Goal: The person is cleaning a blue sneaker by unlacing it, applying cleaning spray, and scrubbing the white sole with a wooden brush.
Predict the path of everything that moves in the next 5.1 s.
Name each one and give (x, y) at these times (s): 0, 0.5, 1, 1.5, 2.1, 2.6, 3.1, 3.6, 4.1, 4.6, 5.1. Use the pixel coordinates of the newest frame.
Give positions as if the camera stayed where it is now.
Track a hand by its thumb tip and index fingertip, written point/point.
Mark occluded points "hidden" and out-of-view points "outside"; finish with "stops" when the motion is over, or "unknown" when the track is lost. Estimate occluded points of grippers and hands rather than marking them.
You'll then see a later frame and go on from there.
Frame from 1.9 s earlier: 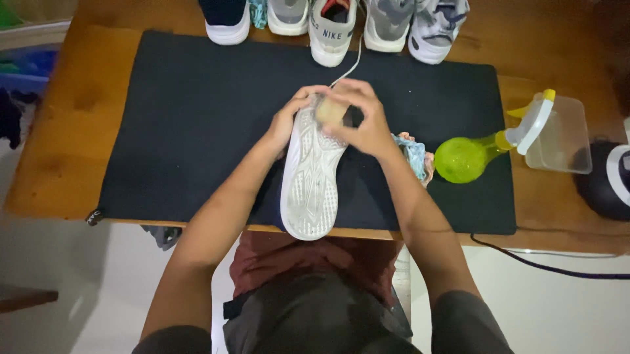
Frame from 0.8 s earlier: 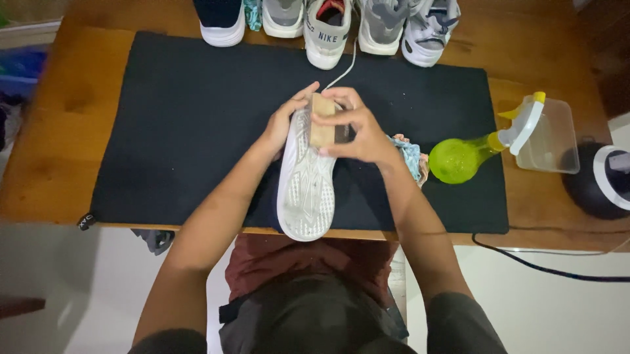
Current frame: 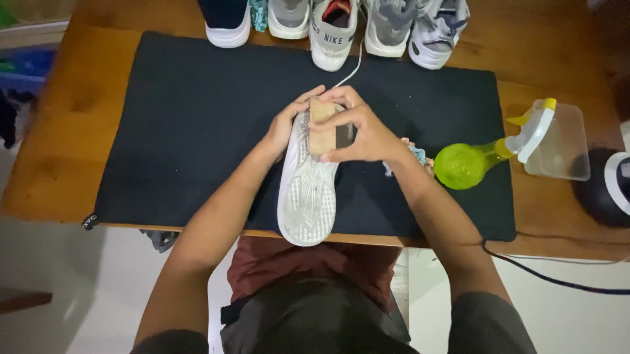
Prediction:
wooden scrub brush: (325, 127) (331, 113) (333, 108) (328, 127) (334, 115) (336, 106) (333, 106) (330, 119) (330, 125) (330, 109) (332, 102)
right hand: (321, 165)/(313, 126) (322, 141)/(323, 107) (324, 124)/(329, 98) (318, 153)/(319, 122) (325, 140)/(326, 112) (328, 120)/(333, 94) (325, 131)/(326, 101) (323, 150)/(322, 116) (325, 158)/(320, 124) (319, 134)/(323, 105) (319, 121)/(326, 95)

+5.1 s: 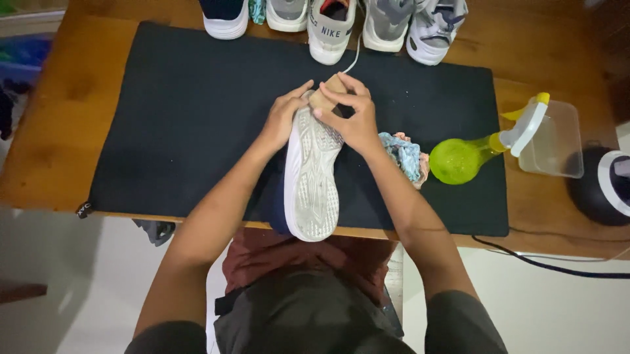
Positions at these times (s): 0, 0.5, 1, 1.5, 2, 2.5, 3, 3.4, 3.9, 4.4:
wooden scrub brush: (329, 95) (328, 98) (329, 105) (329, 113) (328, 109) (329, 104) (334, 98) (315, 121) (319, 120) (326, 107)
right hand: (316, 114)/(323, 88) (313, 121)/(320, 93) (313, 131)/(319, 102) (314, 138)/(319, 108) (315, 135)/(319, 107) (318, 128)/(322, 100) (322, 113)/(330, 87) (300, 152)/(305, 115) (303, 147)/(309, 110) (314, 132)/(317, 100)

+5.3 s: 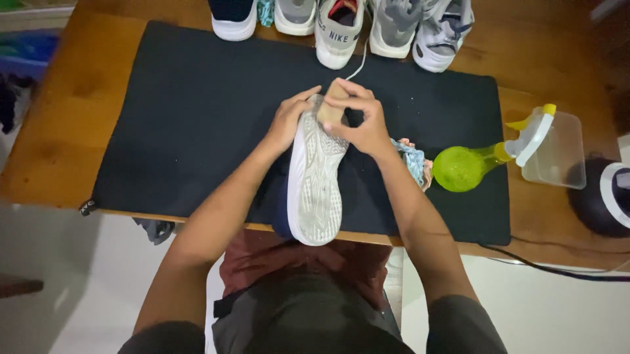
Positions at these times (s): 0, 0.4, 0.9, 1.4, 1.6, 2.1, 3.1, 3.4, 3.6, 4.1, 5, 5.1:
wooden scrub brush: (334, 104) (334, 106) (333, 99) (332, 118) (334, 104) (333, 118) (333, 115) (327, 113) (347, 115) (355, 116) (348, 107) (341, 113)
left hand: (309, 102)/(320, 87) (309, 100)/(320, 85) (310, 102)/(322, 87) (310, 102)/(321, 86) (310, 102)/(322, 87) (310, 101)/(321, 85) (309, 101)/(322, 88) (300, 90)/(323, 89) (311, 93)/(327, 87) (327, 112)/(328, 92) (316, 131)/(335, 97) (315, 132)/(335, 98)
right hand: (323, 129)/(329, 99) (320, 132)/(326, 101) (322, 119)/(328, 92) (317, 140)/(324, 109) (321, 124)/(329, 98) (317, 136)/(328, 114) (322, 134)/(329, 111) (311, 129)/(323, 102) (333, 119)/(347, 108) (345, 113)/(357, 107) (336, 117)/(342, 94) (329, 132)/(334, 103)

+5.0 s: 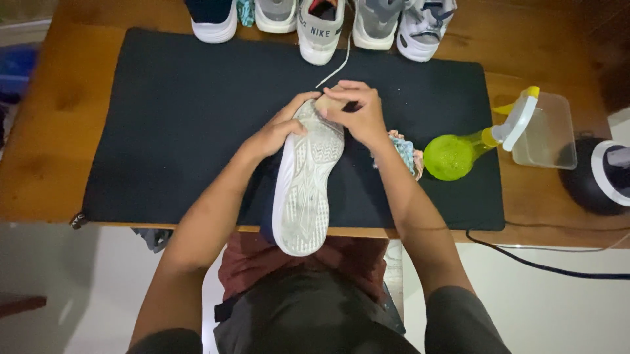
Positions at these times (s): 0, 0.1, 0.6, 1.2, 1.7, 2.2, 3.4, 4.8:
blue sneaker with white sole: (305, 177) (304, 176) (297, 176) (296, 174) (299, 175) (290, 175) stops
wooden scrub brush: (332, 102) (325, 110) (317, 120) (320, 103) (324, 106) (300, 147) (306, 157) (299, 190)
left hand: (301, 129)/(319, 94) (300, 130)/(319, 95) (298, 123)/(318, 94) (291, 119)/(314, 95) stops
right hand: (321, 114)/(325, 90) (314, 129)/(317, 100) (305, 150)/(306, 114) (307, 131)/(310, 102) (311, 126)/(318, 96) (286, 180)/(286, 142) (286, 179)/(297, 147) (285, 218)/(289, 192)

